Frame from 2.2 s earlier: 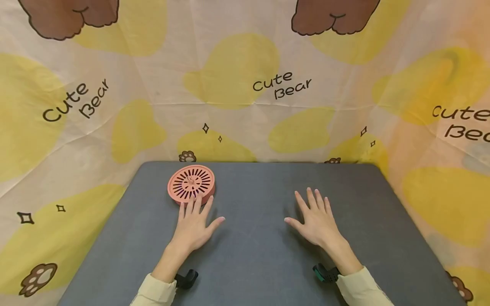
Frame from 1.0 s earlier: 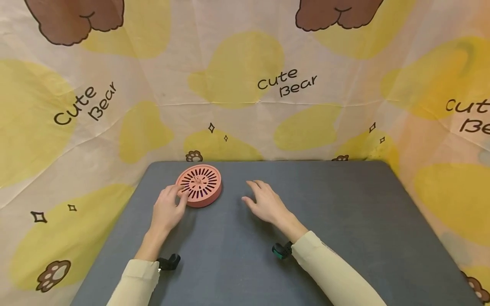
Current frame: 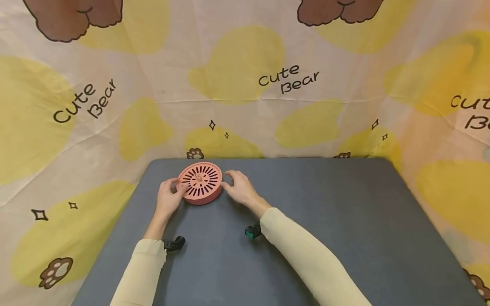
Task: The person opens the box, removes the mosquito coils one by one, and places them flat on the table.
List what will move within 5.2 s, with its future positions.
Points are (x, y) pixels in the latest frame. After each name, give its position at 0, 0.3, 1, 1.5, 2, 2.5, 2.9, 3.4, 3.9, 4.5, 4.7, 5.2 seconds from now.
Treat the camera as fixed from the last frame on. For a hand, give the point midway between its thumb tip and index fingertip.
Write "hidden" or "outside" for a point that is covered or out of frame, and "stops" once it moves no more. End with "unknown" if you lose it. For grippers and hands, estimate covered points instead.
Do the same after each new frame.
round pink box base: (201, 187) (201, 187) (204, 187) (217, 186) (234, 185) (254, 189) (269, 192) (276, 193) stops
pink slotted lid: (200, 180) (200, 180) (203, 179) (216, 179) (233, 178) (254, 181) (269, 184) (276, 186) stops
left hand: (180, 183) (182, 182) (185, 181) (199, 180) (216, 180) (236, 184) (252, 188) (258, 188) (257, 188) (257, 186) stops
right hand: (220, 178) (213, 181) (214, 182) (228, 180) (245, 180) (266, 185) (283, 189) (289, 190) (290, 179) (273, 178) stops

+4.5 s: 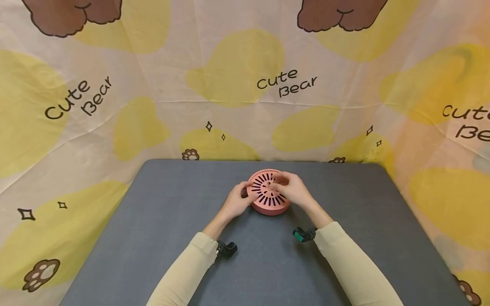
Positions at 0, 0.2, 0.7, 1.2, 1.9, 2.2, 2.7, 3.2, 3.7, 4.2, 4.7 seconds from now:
pink slotted lid: (270, 189) (270, 189) (270, 189) (270, 188) (291, 184) (298, 180) (311, 171) (311, 168) (307, 176) stops
right hand: (269, 181) (266, 181) (265, 182) (265, 182) (286, 177) (295, 172) (308, 164) (311, 161) (306, 169) stops

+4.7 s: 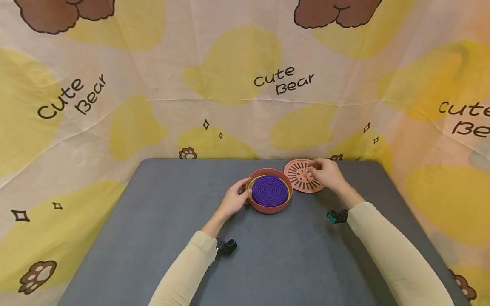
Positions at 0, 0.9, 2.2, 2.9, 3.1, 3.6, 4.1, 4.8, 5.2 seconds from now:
purple mosquito coil: (269, 190) (269, 190) (267, 192) (268, 191) (268, 191) (270, 190) (271, 190) (273, 185) (283, 180)
right hand: (306, 167) (282, 170) (257, 182) (258, 182) (259, 182) (263, 180) (264, 179) (269, 171) (281, 166)

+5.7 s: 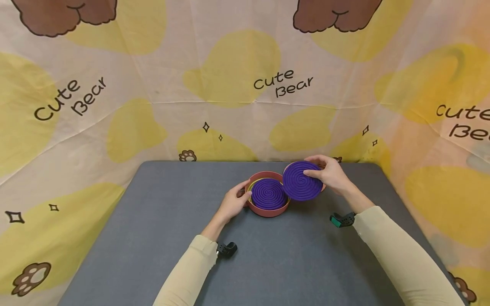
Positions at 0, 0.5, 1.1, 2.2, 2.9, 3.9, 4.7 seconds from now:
purple mosquito coil: (302, 181) (328, 178) (348, 177) (348, 185) stops
right hand: (302, 167) (330, 164) (353, 167) (356, 179) (350, 168) (310, 168) (283, 174)

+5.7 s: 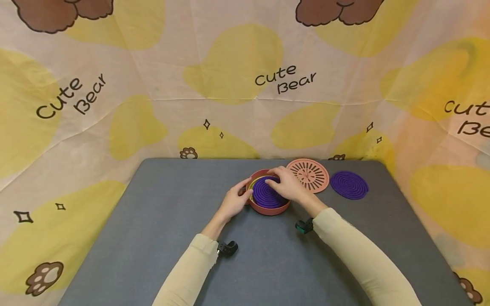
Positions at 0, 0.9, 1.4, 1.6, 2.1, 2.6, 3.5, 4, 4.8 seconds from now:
purple mosquito coil: (269, 191) (269, 192) (270, 193) (270, 192) (272, 191) (272, 190) (282, 186) (302, 190) (344, 197)
right hand: (263, 178) (258, 184) (259, 184) (261, 183) (265, 180) (267, 178) (281, 172) (303, 175) (350, 182)

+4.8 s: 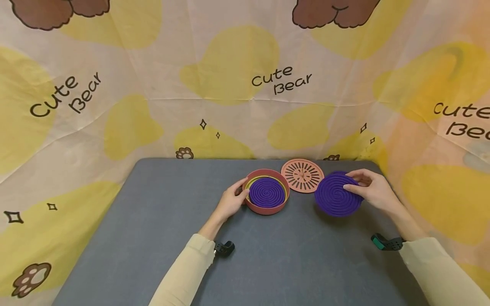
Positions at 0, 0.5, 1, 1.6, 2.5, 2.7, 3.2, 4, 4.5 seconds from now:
purple mosquito coil: (338, 196) (357, 201) (368, 208) (371, 212) stops
right hand: (344, 181) (363, 190) (374, 198) (378, 202) (365, 192) (353, 190) (325, 188) (291, 189) (276, 183)

